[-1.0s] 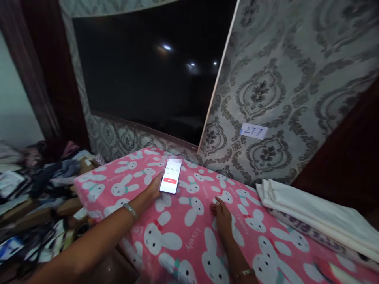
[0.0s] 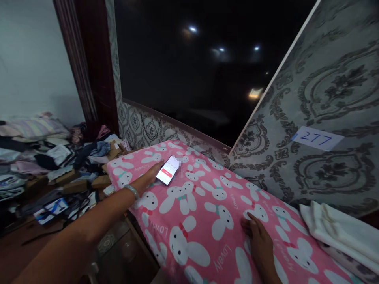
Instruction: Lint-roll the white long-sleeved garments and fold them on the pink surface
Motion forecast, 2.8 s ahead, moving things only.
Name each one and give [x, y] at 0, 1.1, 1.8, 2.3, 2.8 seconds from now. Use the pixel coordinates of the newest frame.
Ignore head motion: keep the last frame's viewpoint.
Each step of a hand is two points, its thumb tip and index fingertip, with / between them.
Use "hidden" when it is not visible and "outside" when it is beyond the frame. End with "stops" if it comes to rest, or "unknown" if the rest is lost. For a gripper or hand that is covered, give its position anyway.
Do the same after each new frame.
left hand: [164, 162]/[167, 164] [172, 175]/[168, 162] [165, 179]/[165, 161] [167, 176]/[165, 162] [201, 183]/[202, 174]
right hand: [252, 219]/[248, 214] [251, 218]/[247, 214] [251, 218]/[246, 214] [251, 215]/[246, 210] [320, 272]/[304, 259]

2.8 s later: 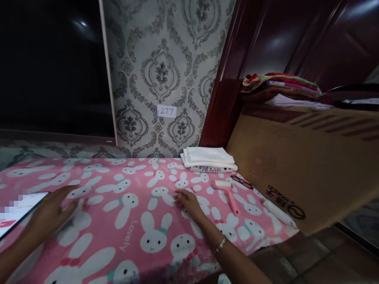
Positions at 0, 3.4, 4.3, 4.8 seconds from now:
smartphone: [15, 211] [15, 211] [7, 224] outside
plain white long-sleeved top: [208, 154] [98, 168] [101, 172] [101, 172]
folded white garments with lettering: [208, 166] [88, 186] [82, 191] [82, 191]
left hand: [80, 203]/[85, 190] [53, 171]/[49, 172] [14, 240]/outside outside
right hand: [179, 193]/[176, 192] [134, 172]/[139, 168] [125, 207]/[128, 194] [126, 206]/[127, 196]

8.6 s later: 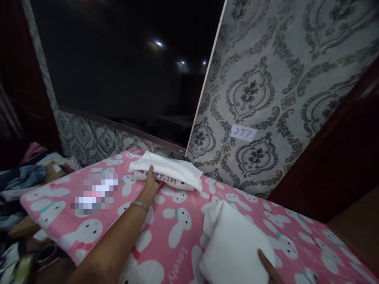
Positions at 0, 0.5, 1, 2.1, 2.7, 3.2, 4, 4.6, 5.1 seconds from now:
plain white long-sleeved top: [237, 246] [240, 242] [243, 238] [213, 243] outside [214, 249] [232, 181] [210, 232] [216, 236]
folded white garments with lettering: [167, 172] [160, 167] [153, 162] stops

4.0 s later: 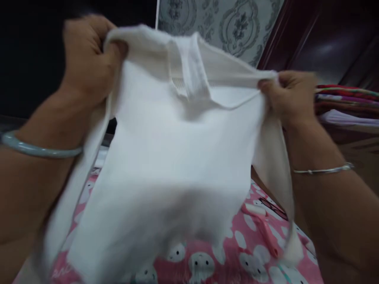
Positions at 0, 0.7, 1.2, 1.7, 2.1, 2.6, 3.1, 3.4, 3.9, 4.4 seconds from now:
plain white long-sleeved top: [175, 158] [175, 207] [176, 205] [176, 206] [177, 205] [178, 214] [176, 216] [178, 217] [178, 214] [175, 210]
left hand: [123, 48]/[123, 52] [137, 203]/[136, 192] [125, 159]/[126, 160] [147, 202]/[139, 204] [151, 201]/[151, 194] [141, 216]/[147, 213] [161, 179]/[164, 178] [180, 180]/[179, 172] [178, 178]/[178, 173] [164, 165]/[162, 164]
right hand: [261, 83]/[256, 91] [214, 204]/[215, 192] [238, 180]/[236, 176] [206, 209]/[209, 213] [204, 208]/[206, 200] [214, 225]/[210, 218] [219, 187]/[218, 179] [220, 180]/[223, 176] [240, 181]/[235, 178] [205, 173]/[205, 173]

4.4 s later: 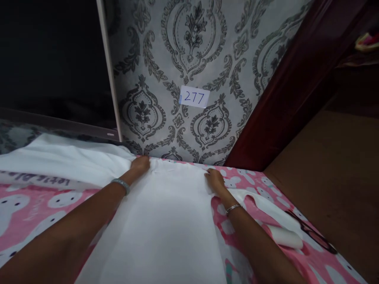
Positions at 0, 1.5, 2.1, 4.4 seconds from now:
plain white long-sleeved top: [163, 229] [162, 211] [163, 217] [157, 218]
left hand: [151, 163]/[148, 160] [217, 182]/[218, 180] [220, 195]/[229, 191] [130, 234]/[142, 205]
right hand: [208, 174]/[207, 173] [292, 189]/[286, 182] [310, 216]/[301, 212] [317, 241]/[316, 235]

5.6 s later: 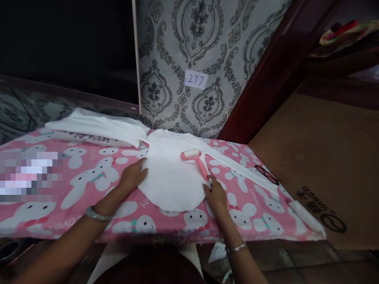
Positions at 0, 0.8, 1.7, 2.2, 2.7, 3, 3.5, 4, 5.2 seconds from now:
pink lint roller: [197, 159] [194, 159] [193, 176] [192, 189] [193, 183] [169, 178] [184, 187] [174, 194] [199, 174]
left hand: [145, 168]/[145, 159] [158, 185]/[162, 172] [148, 181]/[152, 173] [147, 181]/[151, 174] [141, 177]/[145, 173] [138, 175]/[139, 171] [135, 171]/[139, 167] [141, 171]/[143, 167] [143, 171]/[138, 172]
right hand: [206, 185]/[207, 176] [198, 169]/[201, 159] unknown

